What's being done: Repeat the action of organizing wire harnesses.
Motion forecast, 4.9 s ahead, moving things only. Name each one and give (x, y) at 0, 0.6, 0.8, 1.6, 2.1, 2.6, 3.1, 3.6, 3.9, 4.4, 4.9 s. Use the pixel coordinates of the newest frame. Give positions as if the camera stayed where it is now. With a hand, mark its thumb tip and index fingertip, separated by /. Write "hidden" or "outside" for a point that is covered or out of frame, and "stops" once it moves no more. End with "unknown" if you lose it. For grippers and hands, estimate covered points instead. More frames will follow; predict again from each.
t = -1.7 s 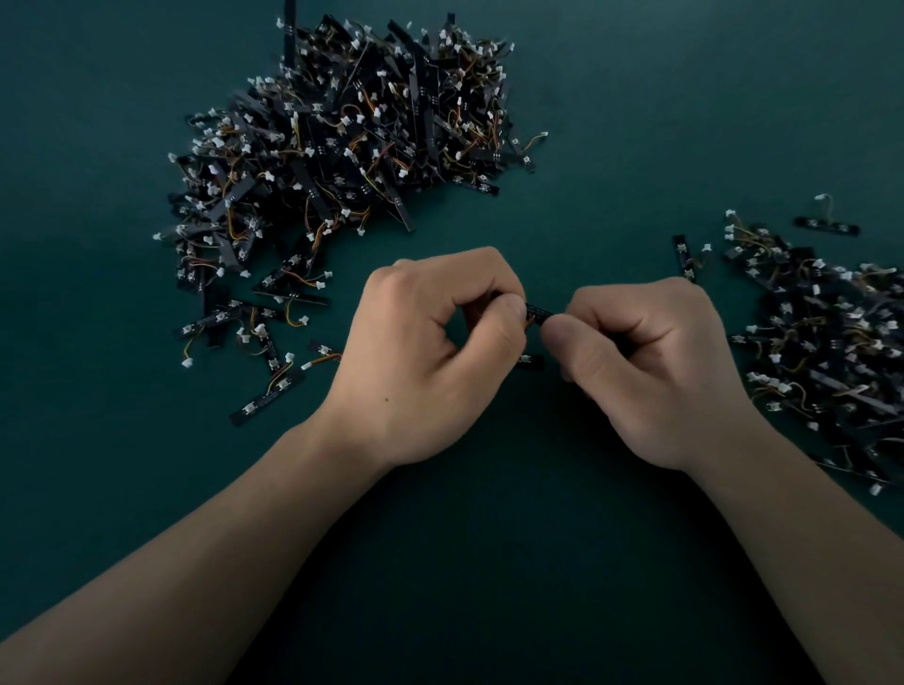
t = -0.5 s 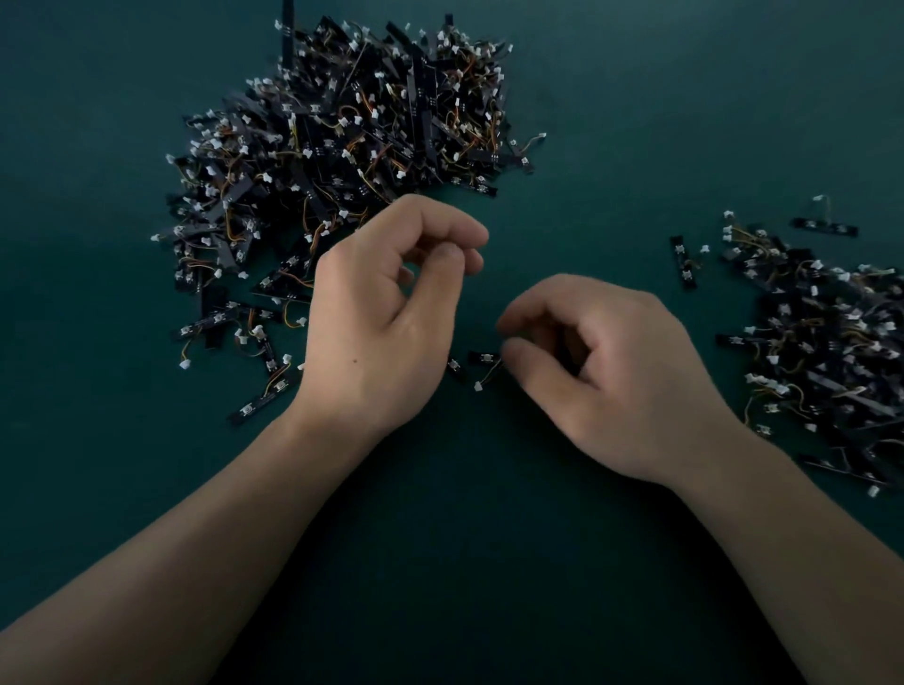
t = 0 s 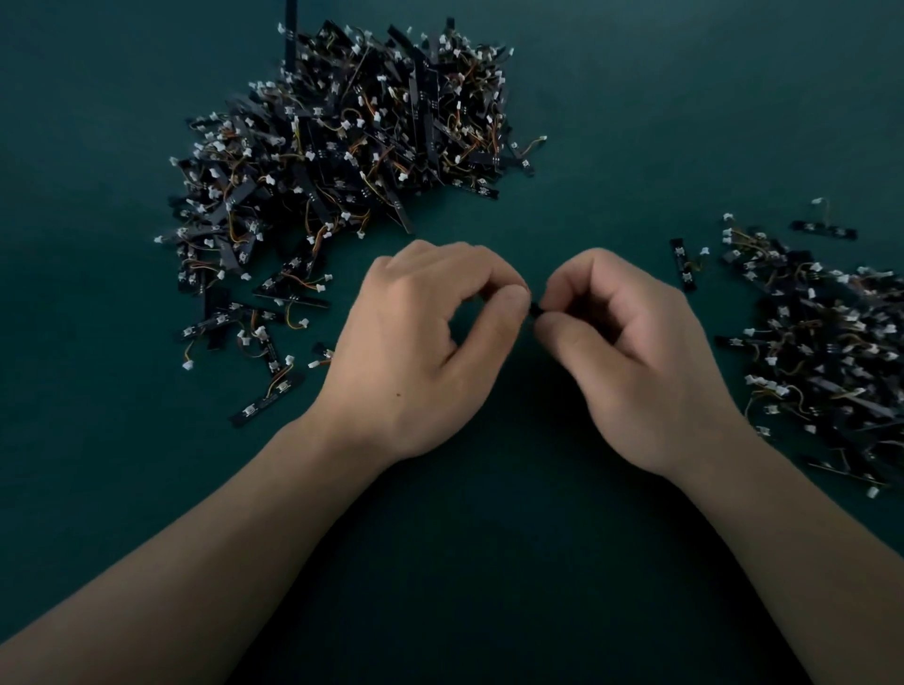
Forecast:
black strip wire harness: (535, 309) (544, 270) (533, 280) (533, 310) (532, 315) (536, 315) (779, 187) (726, 299) stops
black strip wire harness: hidden hidden hidden hidden hidden hidden hidden (512, 325) (521, 322) (519, 308) (518, 294)
left hand: (505, 284)/(518, 302) (527, 286)/(528, 300) (505, 268)/(512, 280) (496, 291)/(480, 325) (488, 304)/(476, 339) (493, 302)/(484, 342) (442, 320)/(492, 298) (451, 313)/(506, 253) (466, 312)/(513, 275) (491, 307)/(518, 283) (486, 283)/(517, 274)
right hand: (537, 325)/(546, 325) (565, 272)/(554, 314) (552, 285)/(552, 342) (560, 304)/(552, 347) (553, 300)/(543, 340) (556, 305)/(548, 348) (628, 250)/(597, 219) (548, 302)/(531, 292) (523, 340)/(508, 314) (529, 315)/(532, 301) (539, 292)/(525, 322)

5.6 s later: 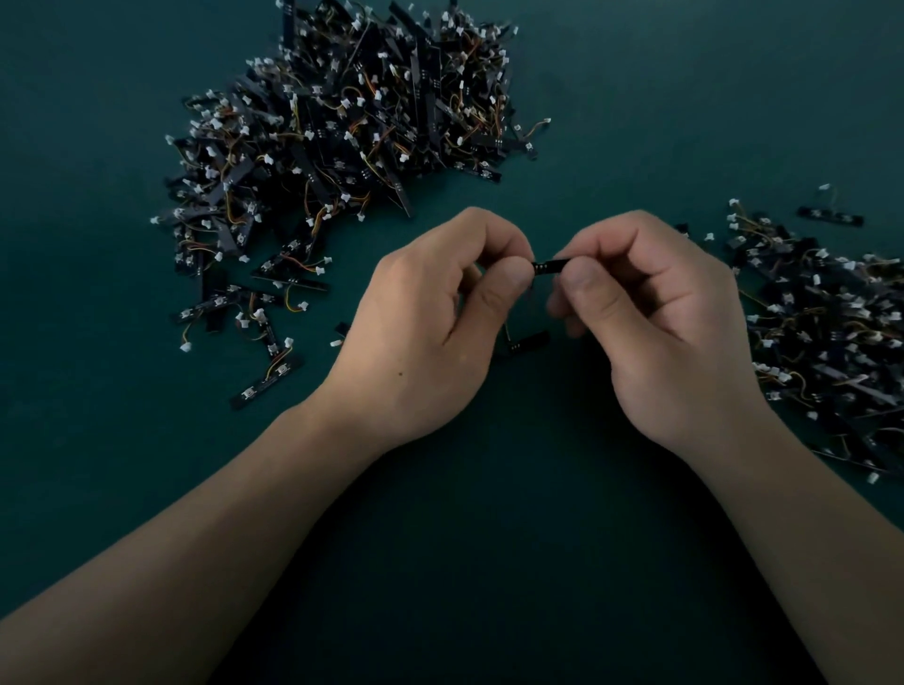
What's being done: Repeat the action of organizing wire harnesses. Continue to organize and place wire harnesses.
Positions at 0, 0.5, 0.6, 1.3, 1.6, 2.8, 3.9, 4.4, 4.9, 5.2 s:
black strip wire harness: (518, 346) (518, 346) (518, 346) (518, 346) (518, 346) (518, 317) (540, 270) (545, 258) (547, 261) (550, 264)
left hand: (510, 259)/(516, 274) (509, 245)/(512, 264) (507, 251)/(509, 270) (520, 247)/(520, 269) (517, 242)/(518, 262) (515, 319)/(530, 325) (523, 277)/(519, 310) (519, 258)/(524, 281) (518, 265)/(518, 263) (521, 263)/(515, 270)
right hand: (568, 263)/(558, 271) (566, 276)/(555, 285) (563, 279)/(553, 288) (574, 276)/(569, 284) (573, 271)/(568, 278) (560, 273)/(532, 263) (588, 245)/(574, 288) (562, 263)/(560, 244) (570, 261)/(563, 253) (568, 263)/(563, 257)

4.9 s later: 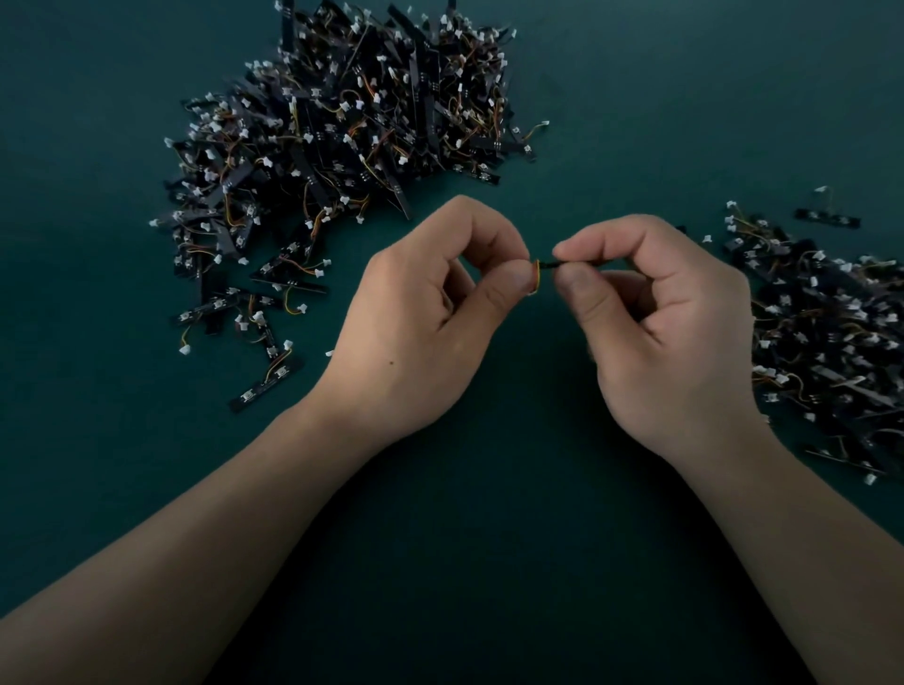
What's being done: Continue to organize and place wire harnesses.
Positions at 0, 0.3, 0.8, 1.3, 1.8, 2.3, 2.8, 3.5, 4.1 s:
black strip wire harness: (545, 264) (548, 268) (546, 266) (542, 270) (542, 273) (538, 263) (827, 257) hidden hidden
black strip wire harness: hidden hidden hidden hidden hidden hidden hidden (450, 356) (520, 298)
left hand: (517, 268)/(516, 266) (520, 266)/(514, 273) (524, 264)/(515, 284) (516, 271)/(510, 278) (507, 273)/(511, 296) (517, 259)/(512, 279) (481, 266)/(497, 264) (433, 247)/(454, 233) (462, 255)/(464, 333)
right hand: (569, 264)/(561, 256) (567, 266)/(561, 260) (560, 268)/(557, 238) (551, 272)/(551, 272) (563, 269)/(558, 277) (536, 287)/(538, 306) (536, 303)/(523, 243) (483, 364)/(463, 330) (557, 274)/(556, 286)

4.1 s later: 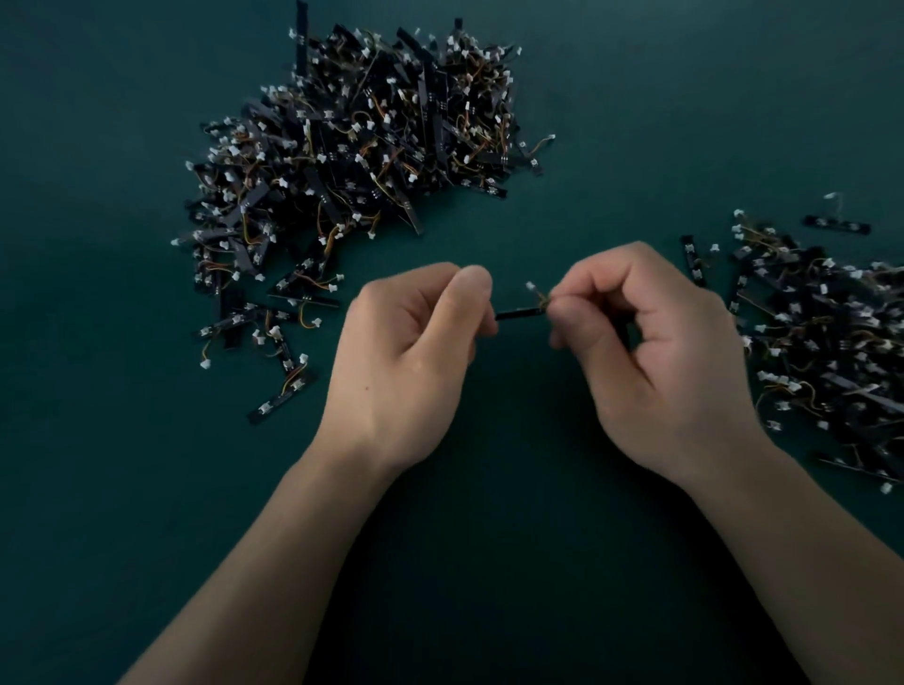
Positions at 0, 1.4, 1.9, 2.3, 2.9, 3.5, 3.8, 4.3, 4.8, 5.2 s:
black strip wire harness: (528, 311) (527, 331) (531, 329) (531, 332) (538, 347) hidden hidden hidden hidden hidden
small bunch of wire harnesses: (308, 277) (308, 277) (308, 277) (308, 277) (308, 277) (386, 291) (425, 299) (549, 327) (520, 337) (523, 362)
left hand: (471, 271)/(474, 345) (493, 322)/(494, 368) (500, 328)/(486, 375) (496, 325)/(485, 371) (498, 338)/(492, 382) (407, 294)/(384, 230) (444, 308)/(444, 245) (514, 353)/(497, 264) (588, 394)/(490, 227) (507, 346)/(526, 334)
right hand: (564, 288)/(564, 299) (554, 320)/(555, 361) (553, 319)/(555, 358) (551, 319)/(554, 358) (563, 341)/(566, 382) (642, 292)/(646, 215) (586, 304)/(563, 297) (529, 323)/(567, 239) (583, 303)/(559, 264) (547, 331)/(539, 273)

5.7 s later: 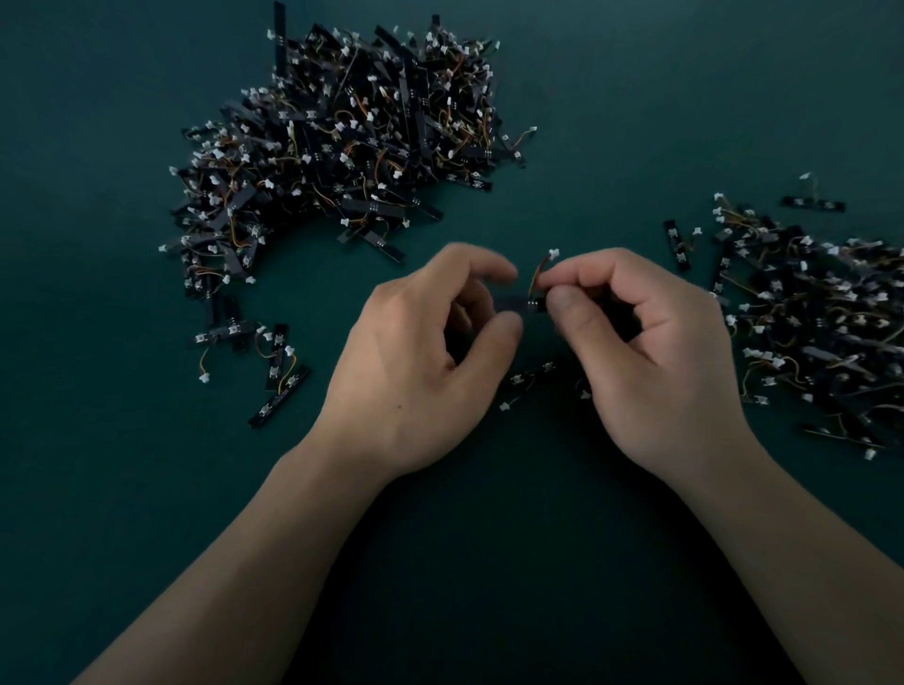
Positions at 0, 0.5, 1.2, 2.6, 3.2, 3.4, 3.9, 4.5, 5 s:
small bunch of wire harnesses: (528, 379) (528, 379) (528, 379) (528, 379) (528, 379) (528, 379) (537, 378) (482, 355) (482, 355)
black strip wire harness: (530, 302) (568, 281) (526, 305) (526, 327) (527, 328) (564, 282) hidden hidden hidden
black strip wire harness: hidden hidden hidden hidden hidden hidden hidden (576, 341) (524, 320)
left hand: (505, 312)/(514, 288) (459, 332)/(502, 336) (500, 298)/(497, 313) (502, 321)/(493, 337) (496, 314)/(493, 328) (496, 307)/(510, 256) (607, 456)/(620, 384) (543, 328)/(542, 319) (549, 330)/(531, 304)
right hand: (558, 293)/(541, 290) (588, 271)/(561, 274) (547, 298)/(537, 335) (543, 319)/(539, 360) (545, 324)/(556, 378) (585, 296)/(583, 371) (680, 239)/(612, 232) (611, 273)/(586, 334) (561, 282)/(565, 353)

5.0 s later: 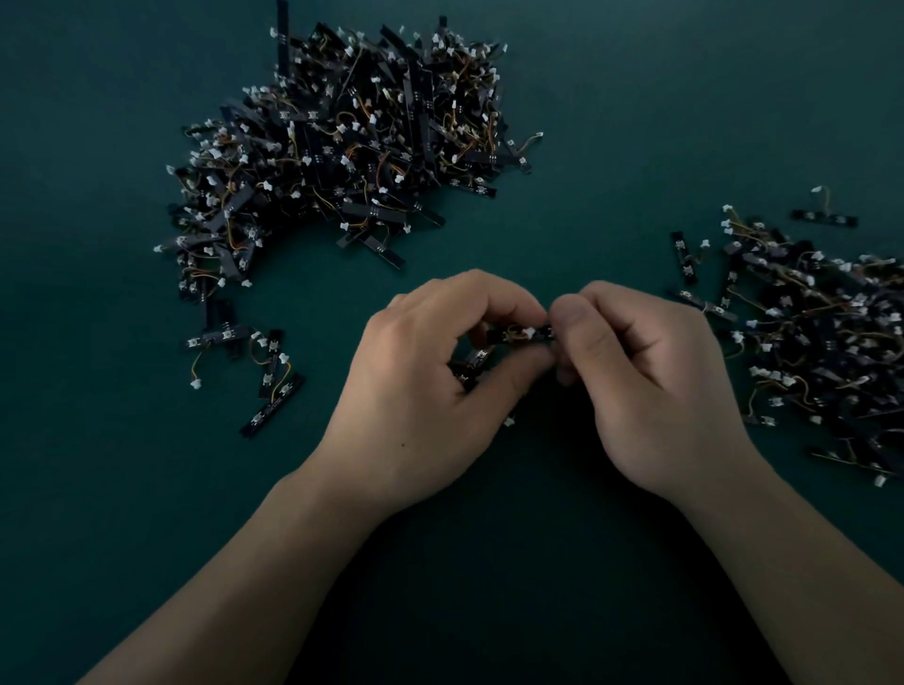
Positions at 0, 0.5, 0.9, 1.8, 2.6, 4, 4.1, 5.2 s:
black strip wire harness: (525, 335) (528, 349) (536, 358) (541, 340) (531, 342) hidden hidden hidden
black strip wire harness: hidden hidden hidden hidden hidden (529, 307) (528, 305) (535, 335)
left hand: (551, 346)/(533, 318) (526, 311)/(527, 307) (540, 316)/(536, 319) (505, 334)/(485, 376) (496, 325)/(482, 367) (489, 303)/(495, 336) (502, 306)/(504, 339) (506, 325)/(506, 350)
right hand: (564, 296)/(567, 370) (538, 338)/(557, 400) (542, 359)/(550, 408) (568, 329)/(556, 374) (553, 333)/(548, 381) (556, 324)/(544, 336) (555, 320)/(550, 348) (558, 325)/(554, 362)

